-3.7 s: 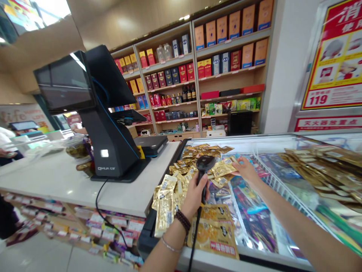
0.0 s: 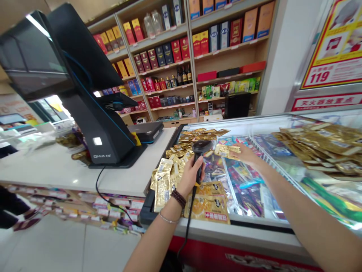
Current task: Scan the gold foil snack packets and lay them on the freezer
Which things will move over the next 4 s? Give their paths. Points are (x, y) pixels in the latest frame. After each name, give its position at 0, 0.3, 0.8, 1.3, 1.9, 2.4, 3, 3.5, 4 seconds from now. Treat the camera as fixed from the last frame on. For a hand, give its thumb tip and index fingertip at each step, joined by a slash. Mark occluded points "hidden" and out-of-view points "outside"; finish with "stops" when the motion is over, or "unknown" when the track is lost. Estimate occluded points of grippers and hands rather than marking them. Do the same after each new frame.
black handheld barcode scanner: (200, 153) (204, 154) (203, 154) (202, 154) (202, 154) (202, 153) (194, 150) (191, 151) (200, 153)
gold foil snack packet: (223, 148) (228, 144) (226, 139) (225, 139) (259, 133) (348, 125) hidden hidden hidden
left hand: (205, 155)/(203, 163) (208, 157)/(208, 161) (206, 157)/(207, 161) (205, 156)/(206, 161) (208, 156)/(204, 166) (212, 159)/(202, 164) (199, 151)/(198, 161) (195, 151)/(196, 158) (205, 155)/(202, 161)

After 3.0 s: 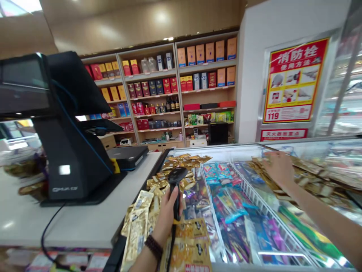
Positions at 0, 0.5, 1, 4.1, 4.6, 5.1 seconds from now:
black handheld barcode scanner: (176, 183) (173, 183) (182, 186) (172, 182) (176, 182) (184, 186)
left hand: (180, 185)/(180, 194) (177, 184)/(179, 191) (186, 189)/(185, 194) (175, 183)/(177, 190) (180, 185)/(180, 194) (187, 190)/(186, 197)
right hand: (263, 159)/(259, 155) (185, 185)/(191, 175) (204, 176)/(207, 178) (196, 170)/(197, 170) unknown

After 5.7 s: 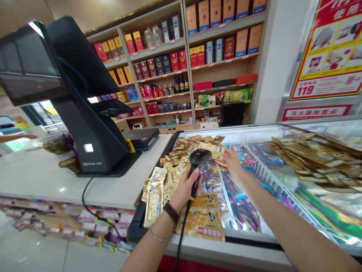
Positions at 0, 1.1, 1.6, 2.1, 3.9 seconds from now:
gold foil snack packet: (212, 151) (284, 132) hidden hidden hidden
right hand: (217, 152)/(219, 149) (296, 131)/(301, 129) (355, 133)/outside (240, 143)/(240, 146) (218, 150)/(223, 149)

